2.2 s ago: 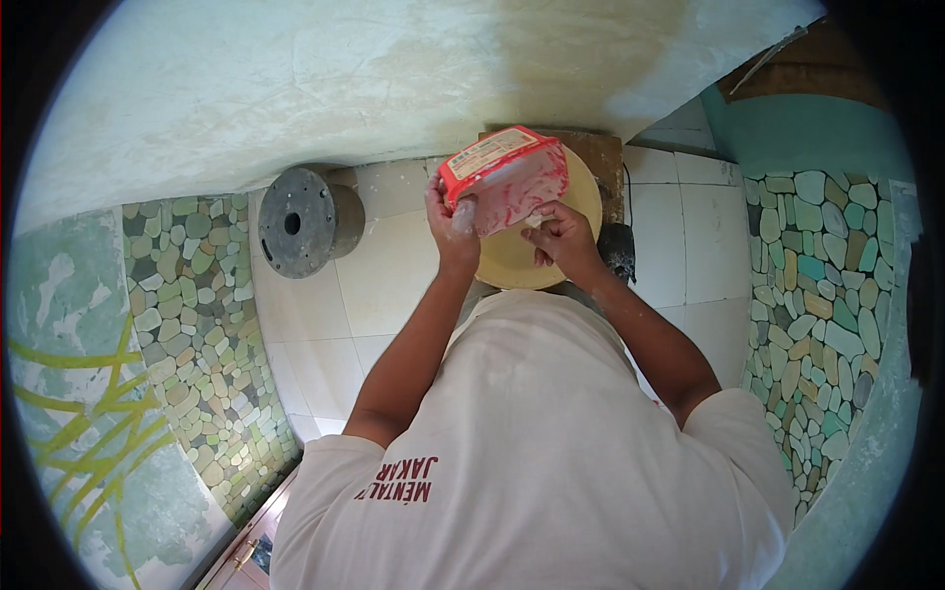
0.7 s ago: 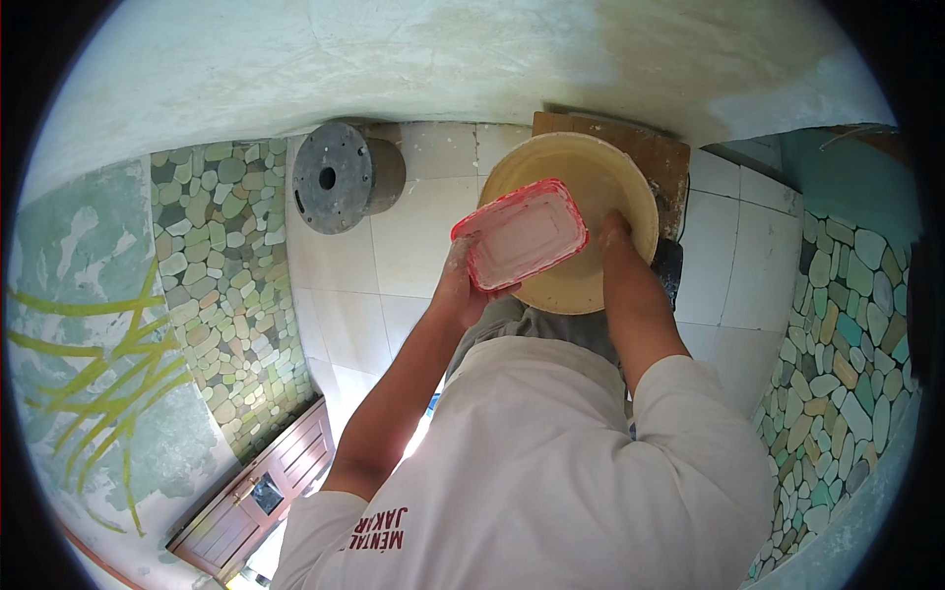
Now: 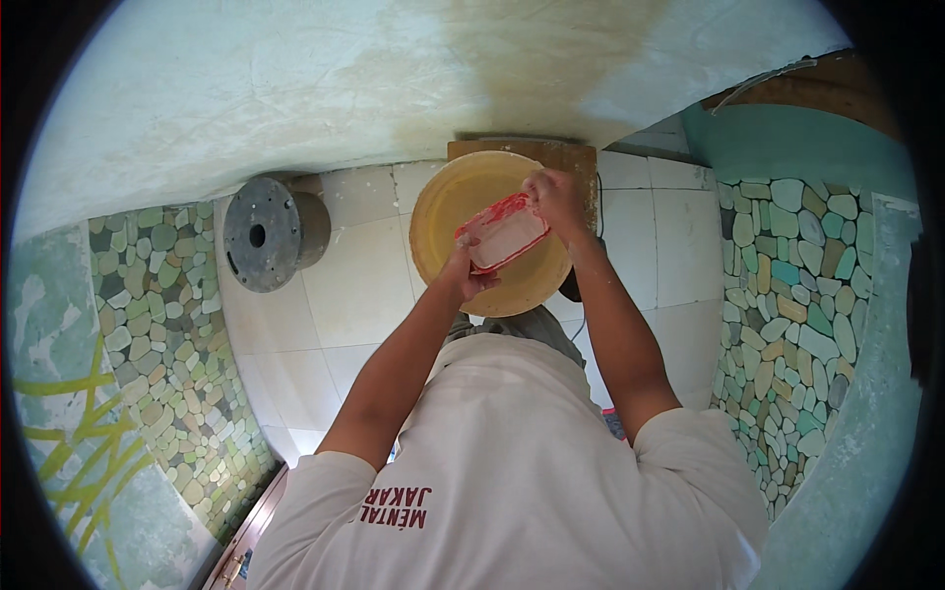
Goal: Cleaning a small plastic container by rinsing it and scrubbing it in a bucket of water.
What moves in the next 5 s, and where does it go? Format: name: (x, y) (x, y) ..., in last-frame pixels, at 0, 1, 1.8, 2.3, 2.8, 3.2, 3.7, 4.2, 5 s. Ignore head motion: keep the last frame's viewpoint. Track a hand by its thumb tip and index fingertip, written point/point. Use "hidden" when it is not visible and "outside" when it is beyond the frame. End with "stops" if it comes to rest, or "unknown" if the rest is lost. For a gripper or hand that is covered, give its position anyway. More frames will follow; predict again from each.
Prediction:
red plastic container: (503, 232) (477, 236) (489, 239) (493, 236) (485, 234) (484, 230) (483, 218) stops
left hand: (467, 233)/(487, 240) (458, 235)/(447, 254) (474, 233)/(445, 250) (486, 238)/(450, 239) (482, 237)/(442, 231) (480, 229)/(437, 224) (483, 222)/(437, 211) (473, 214)/(439, 207) (461, 218)/(435, 220)
right hand: (526, 184)/(518, 193) (519, 230)/(521, 234) (510, 225)/(508, 200) (511, 233)/(513, 207) (500, 215)/(503, 208) (500, 213)/(509, 204) (497, 194)/(506, 190) (510, 194)/(508, 184) (513, 191)/(519, 187)

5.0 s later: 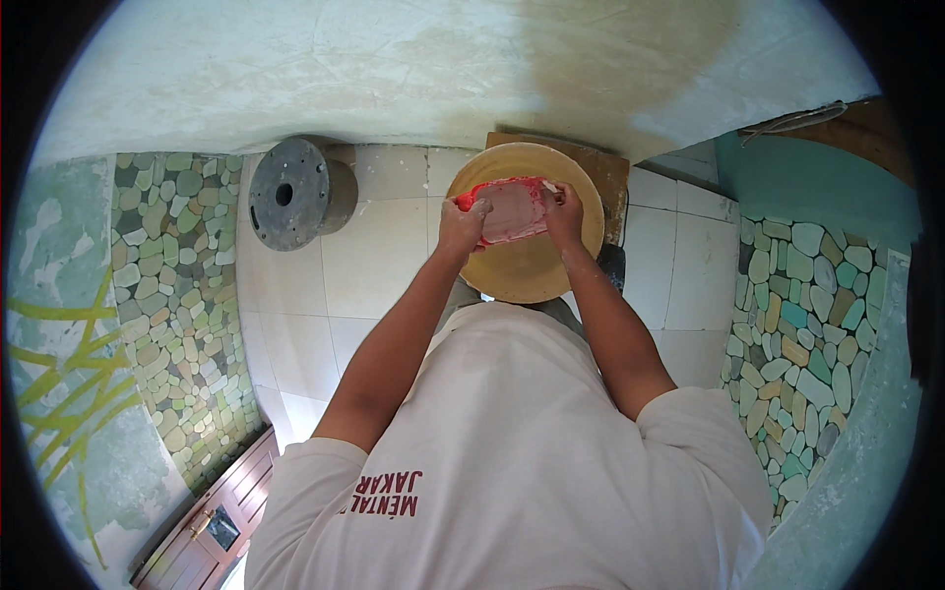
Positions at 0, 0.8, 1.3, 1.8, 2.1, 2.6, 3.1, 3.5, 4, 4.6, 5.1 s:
red plastic container: (508, 209) (493, 223) (484, 230) (493, 228) (500, 221) (510, 209) (507, 207) (512, 197) (512, 189) (507, 190) (512, 183)
left hand: (489, 203)/(462, 204) (470, 221)/(455, 226) (464, 230)/(449, 236) (460, 221)/(461, 231) (467, 212)/(470, 224) (477, 205)/(477, 211) (471, 205)/(468, 206) (460, 205)/(463, 189) (468, 209)/(452, 179) (470, 215)/(442, 177) (475, 213)/(443, 175)
right hand: (541, 187)/(546, 184) (545, 228)/(549, 230) (522, 233)/(532, 233) (543, 200)/(537, 206) (530, 192)/(523, 189) (515, 223)/(514, 214) (514, 230)/(509, 214) (548, 202)/(570, 176) (527, 247)/(528, 202) (508, 243)/(499, 213) (522, 236)/(515, 210)

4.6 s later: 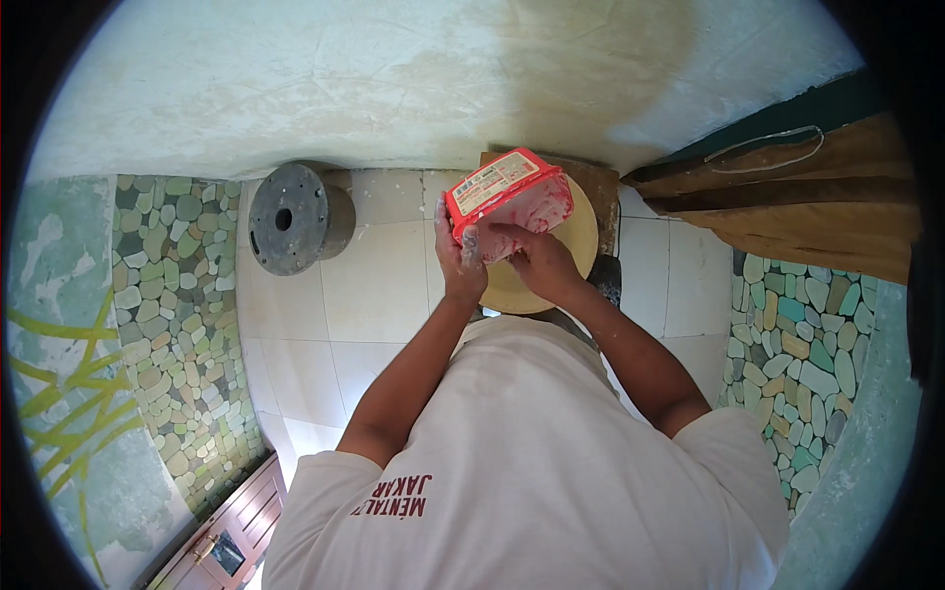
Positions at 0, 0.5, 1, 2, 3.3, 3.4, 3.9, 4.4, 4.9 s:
left hand: (473, 226)/(445, 192) (479, 223)/(446, 190) (476, 231)/(441, 199) (493, 227)/(459, 191) unknown
right hand: (510, 255)/(500, 226) (523, 248)/(515, 223) (518, 249)/(511, 241) (534, 253)/(527, 230) (529, 258)/(524, 247) (529, 259)/(524, 249) (529, 257)/(523, 247) (534, 254)/(530, 238) (536, 262)/(533, 248)

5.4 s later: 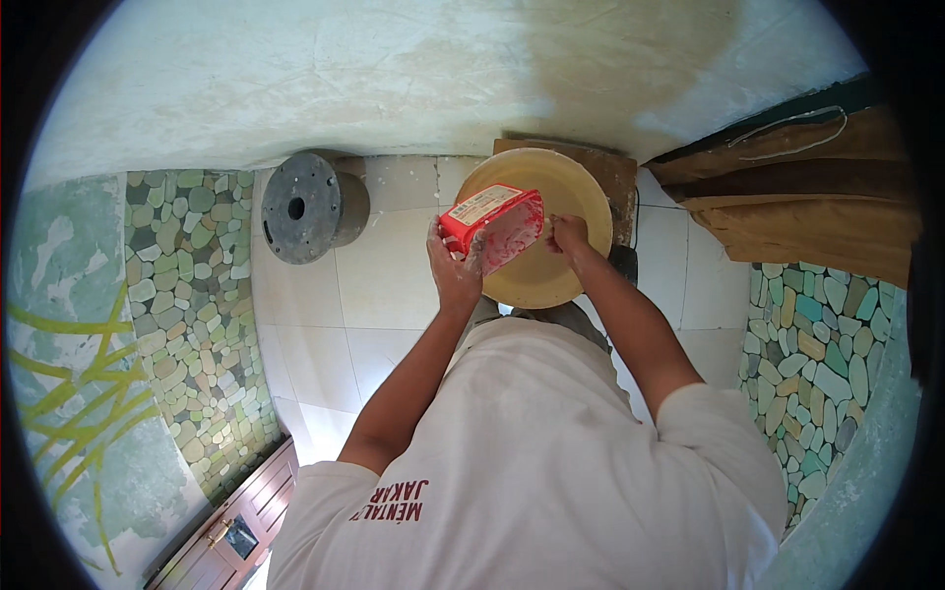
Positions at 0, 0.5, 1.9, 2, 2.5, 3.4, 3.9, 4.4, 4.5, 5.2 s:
red plastic container: (493, 227) (498, 224) (523, 221) (514, 227) (514, 227) (524, 223) (524, 222) (528, 220) (533, 214) (544, 205)
left hand: (483, 233)/(439, 219) (448, 224)/(455, 223) (431, 213)/(444, 222) stops
right hand: (551, 216)/(546, 223) (552, 219)/(553, 214) (542, 208)/(556, 181) (540, 210)/(555, 181) (536, 213)/(552, 177) (539, 210)/(559, 176) (543, 205)/(562, 170) stops

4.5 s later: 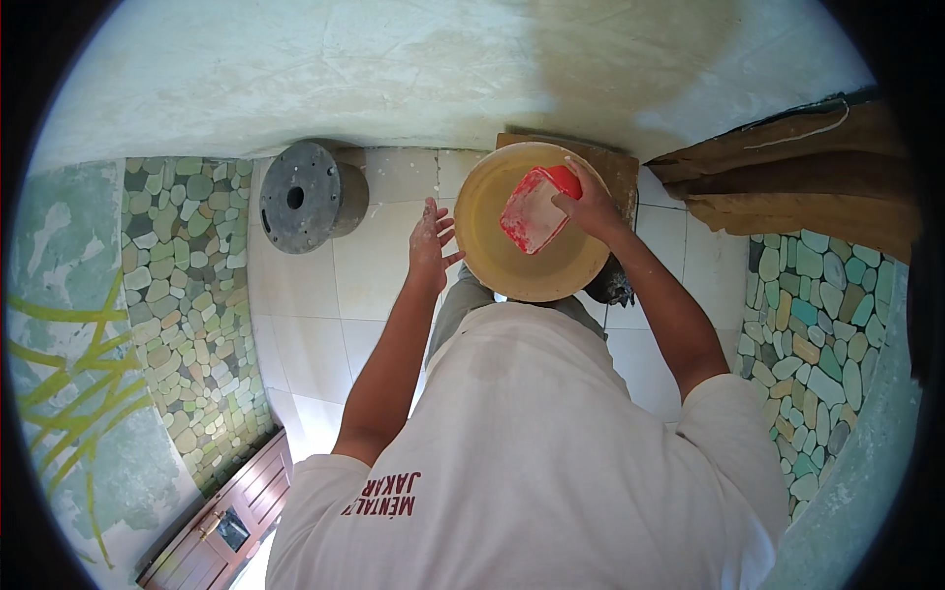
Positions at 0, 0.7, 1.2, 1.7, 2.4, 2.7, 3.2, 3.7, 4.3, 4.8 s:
red plastic container: (539, 208) (551, 199) (555, 200) (574, 206) (535, 248) (529, 240) (525, 235) (517, 214) (512, 209) (527, 196)
left hand: (430, 200)/(446, 211) (435, 196)/(454, 207) (435, 194)/(458, 205) (443, 201)/(464, 209) (526, 241)/(531, 230) (526, 238)/(518, 243) (519, 227)/(497, 221) (517, 237)/(498, 198) (511, 238)/(500, 190) (519, 226)/(534, 178)
right hand: (555, 200)/(570, 161) (565, 224)/(571, 163) (577, 234)/(575, 176) (584, 214)/(616, 164) (554, 213)/(545, 209) (566, 213)/(567, 221) (545, 238)/(552, 239) (524, 231)/(530, 231) (544, 221)/(551, 220) (559, 234)/(566, 220)

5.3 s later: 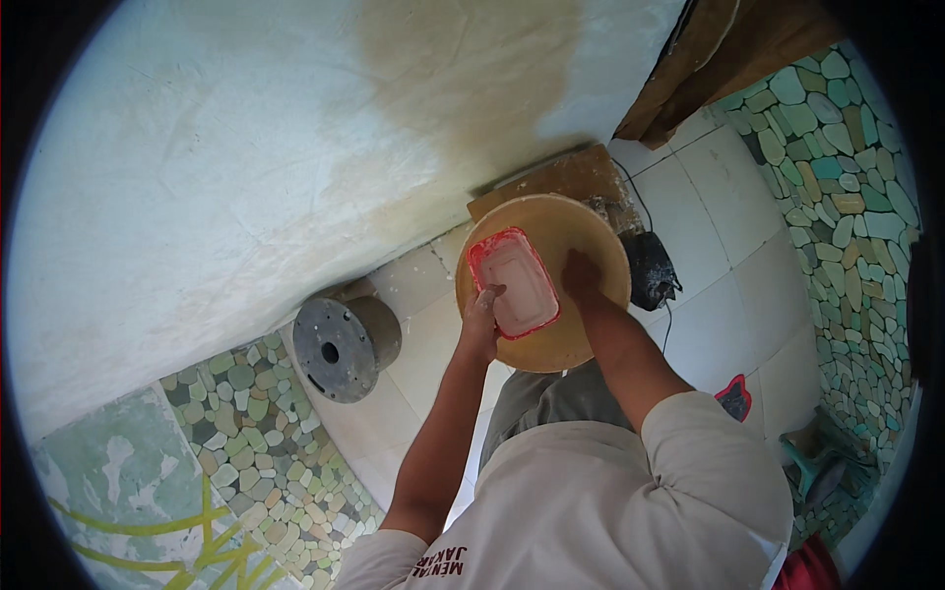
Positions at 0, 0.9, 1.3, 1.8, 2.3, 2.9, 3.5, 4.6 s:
red scraper with white edge: hidden (578, 251) (583, 258) (589, 252) (590, 248) (584, 245) (594, 238) (604, 235)
left hand: (492, 289)/(499, 282) (532, 288)/(476, 262) (539, 294)/(487, 271) (535, 286)/(481, 285) (533, 289)/(473, 282) (499, 284)/(477, 284) (497, 292)/(494, 283) (541, 283)/(488, 276)
right hand: (564, 265)/(569, 257) (585, 248)/(588, 236) (602, 263)/(600, 253) (605, 257)/(603, 247) (605, 247)/(604, 239) (602, 243)/(599, 236) (608, 239)/(606, 233) (625, 241)/(620, 234)

